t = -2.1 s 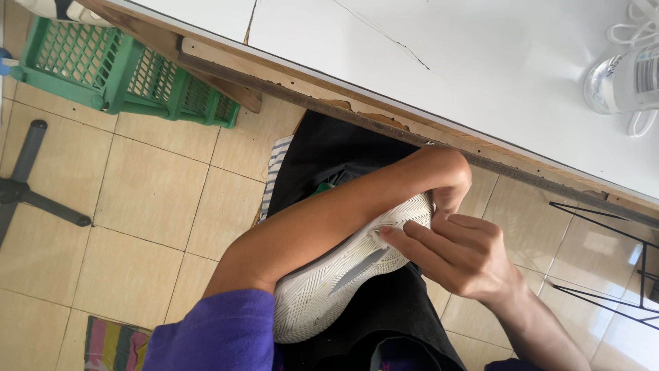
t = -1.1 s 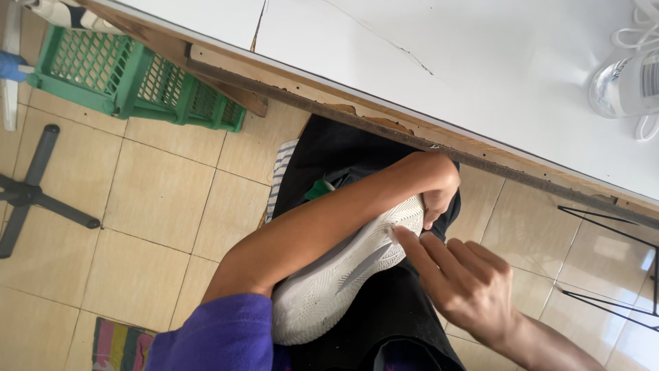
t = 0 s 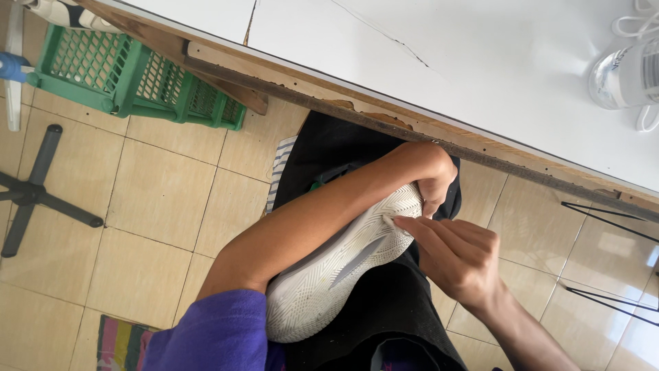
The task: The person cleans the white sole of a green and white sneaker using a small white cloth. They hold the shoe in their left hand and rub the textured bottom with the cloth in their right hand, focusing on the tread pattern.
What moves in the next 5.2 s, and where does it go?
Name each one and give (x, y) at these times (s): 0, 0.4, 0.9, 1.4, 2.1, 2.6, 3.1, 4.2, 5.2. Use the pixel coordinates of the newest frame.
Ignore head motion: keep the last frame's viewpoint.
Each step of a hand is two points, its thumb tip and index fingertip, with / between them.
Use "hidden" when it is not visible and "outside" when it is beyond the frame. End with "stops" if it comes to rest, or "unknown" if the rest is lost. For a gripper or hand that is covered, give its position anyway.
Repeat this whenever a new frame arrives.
green and white sneaker: (342, 264) (344, 265) (349, 259) (360, 245) hidden hidden outside outside (564, 29)
small white cloth: (390, 222) (372, 226) (427, 243) (479, 252) outside (617, 126) (466, 105) (470, 167) (470, 167)
left hand: (425, 220)/(437, 183) (427, 219)/(439, 189) (449, 228)/(450, 224) (451, 171)/(502, 167) unknown
right hand: (419, 222)/(396, 222) (396, 215)/(382, 223) (444, 247)/(431, 241) (479, 247)/(477, 242) outside (616, 133)/(602, 122) (509, 117)/(493, 107) (513, 177)/(502, 177) (491, 181)/(480, 177)

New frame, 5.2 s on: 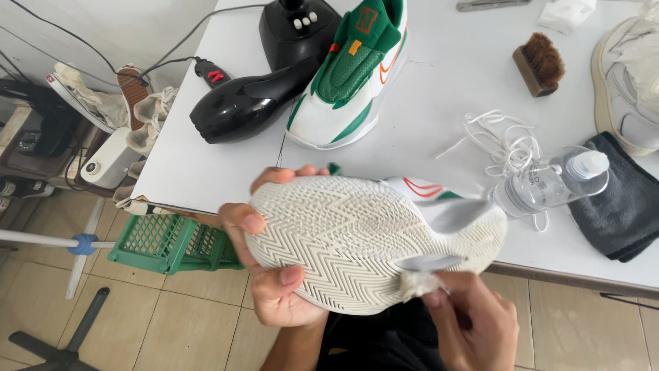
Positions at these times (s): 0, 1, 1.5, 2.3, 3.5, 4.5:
green and white sneaker: (373, 239) (377, 247) (349, 252) (349, 267) (341, 263) (354, 291)
small white cloth: (418, 283) (410, 313) (463, 284) (397, 303) (383, 312) (398, 334)
left hand: (298, 268)/(261, 230) (324, 288)/(287, 259) (254, 281)/(261, 244) (287, 307)/(292, 257) (274, 296)/(277, 240) (301, 332)/(315, 268)
right hand: (432, 292)/(429, 289) (443, 329)/(425, 308) (467, 284)/(473, 275) (435, 308)/(415, 294) (419, 306)/(397, 305) (421, 297)/(405, 315)

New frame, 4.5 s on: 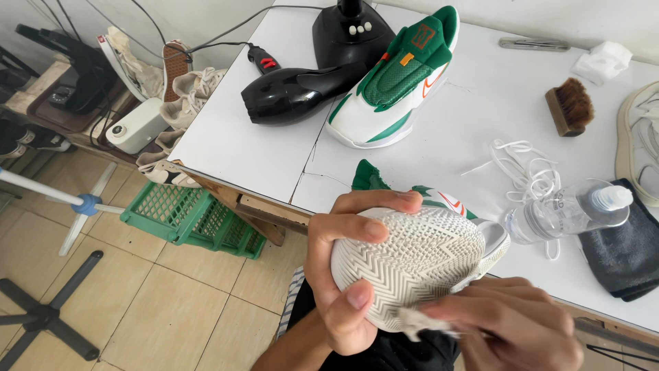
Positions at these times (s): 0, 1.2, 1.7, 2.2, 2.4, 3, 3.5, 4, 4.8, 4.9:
green and white sneaker: (414, 258) (409, 258) (407, 261) (408, 259) (415, 263) (420, 259) (412, 259) (430, 265) (429, 257) (423, 257)
small white cloth: (419, 323) (423, 331) (425, 321) (436, 311) (430, 317) (424, 316) (443, 293) (432, 325) (399, 314) (409, 319)
left hand: (365, 283)/(376, 235) (365, 292)/(376, 247) (361, 290)/(371, 245) (358, 280)/(367, 235) (366, 288)/(378, 242) (375, 282)/(388, 240) (361, 274)/(375, 226) (389, 293)/(403, 250) (362, 284)/(401, 252) (352, 280)/(396, 248)
right hand: (445, 292)/(428, 306) (449, 370)/(440, 331) (444, 314)/(434, 317) (465, 308)/(448, 302) (477, 315)/(446, 307) (451, 334)/(433, 318) (460, 298)/(458, 292) outside/(459, 320) (449, 304)/(419, 310) (443, 302)/(434, 304)

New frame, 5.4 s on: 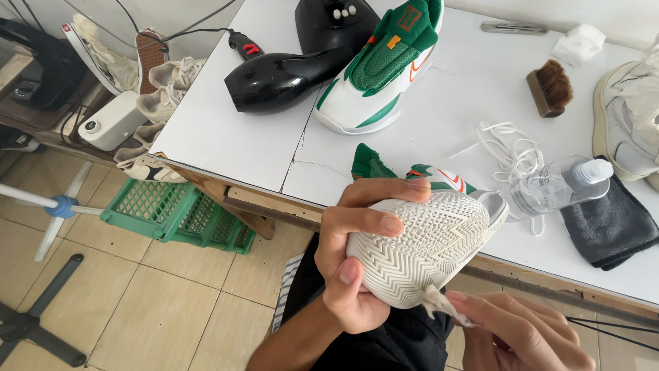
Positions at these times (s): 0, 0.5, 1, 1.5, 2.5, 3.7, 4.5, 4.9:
green and white sneaker: (424, 239) (433, 237) (399, 174) (400, 166) (421, 161) (453, 149) stops
small white cloth: (439, 303) (424, 306) (498, 227) (457, 226) (419, 234) (418, 247) (418, 239) (418, 221)
left hand: (348, 260)/(393, 228) (369, 274)/(407, 247) (312, 139)/(339, 116) (304, 136)/(324, 112) (379, 145)/(351, 122) (412, 239)/(409, 237) (348, 143)/(354, 124) (337, 138)/(348, 115)
right hand: (484, 289)/(457, 293) (448, 365)/(445, 303) (498, 235)/(494, 226) (462, 233)/(459, 226) (430, 238)/(426, 235) (406, 259)/(411, 237) (424, 244)/(423, 236) (426, 226)/(422, 224)

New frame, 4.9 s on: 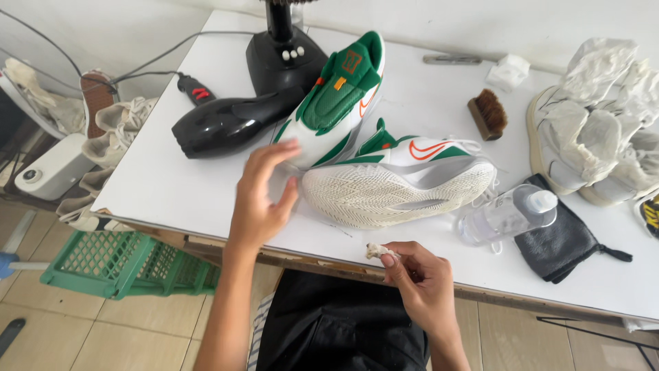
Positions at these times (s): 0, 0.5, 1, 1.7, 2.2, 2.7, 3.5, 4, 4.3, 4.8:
small white cloth: (378, 251) (368, 238) (365, 247) (365, 238) (365, 257) (362, 271) (383, 269) (387, 262) (390, 267) (393, 276)
left hand: (288, 178)/(297, 155) (367, 260)/(367, 239) (358, 247)/(357, 242) (364, 245)/(364, 237) (360, 257)/(360, 249) (361, 266)/(361, 261) (370, 281)/(367, 255) (373, 258)/(378, 256) (380, 273)/(383, 250) (380, 275)/(381, 261)
right hand: (386, 257)/(383, 254) (375, 245)/(376, 243) (366, 254)/(363, 240) (375, 254)/(372, 241) (382, 254)/(370, 249) (360, 263)/(361, 258) (381, 272)/(378, 265) (383, 267)/(384, 254) (395, 266)/(391, 263) (385, 275)/(384, 273)

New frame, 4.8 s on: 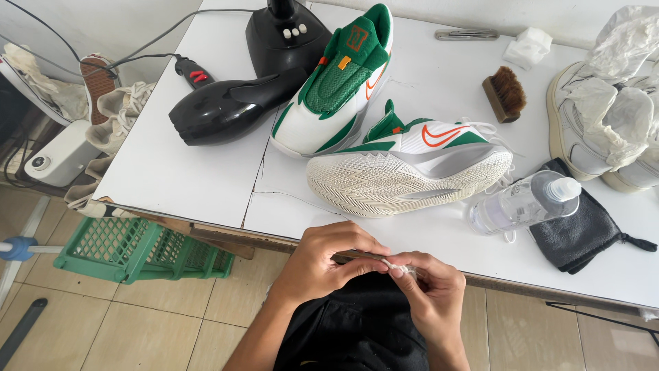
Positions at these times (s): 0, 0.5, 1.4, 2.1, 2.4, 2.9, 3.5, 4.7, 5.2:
green and white sneaker: (411, 169) (410, 168) (380, 184) (393, 177) (400, 178) (413, 189) (380, 200) (385, 213) (400, 205)
small white cloth: (399, 268) (409, 254) (442, 236) (413, 232) (405, 238) (399, 247) (393, 266) (418, 268) (398, 277)
left hand: (386, 268)/(387, 253) (353, 199)/(324, 142) (366, 129)/(347, 63) (380, 165)/(405, 88) (394, 189)/(426, 101) (411, 210)/(443, 122) (365, 217)/(392, 128) (373, 245)/(399, 151) (402, 229)/(421, 139)
right hand: (392, 266)/(391, 263) (407, 254)/(406, 249) (439, 232)/(440, 231) (430, 233)/(413, 228) (460, 238)/(420, 236) (443, 260)/(418, 245) (444, 259)/(403, 261) (453, 265)/(420, 267) (453, 282)/(411, 268)

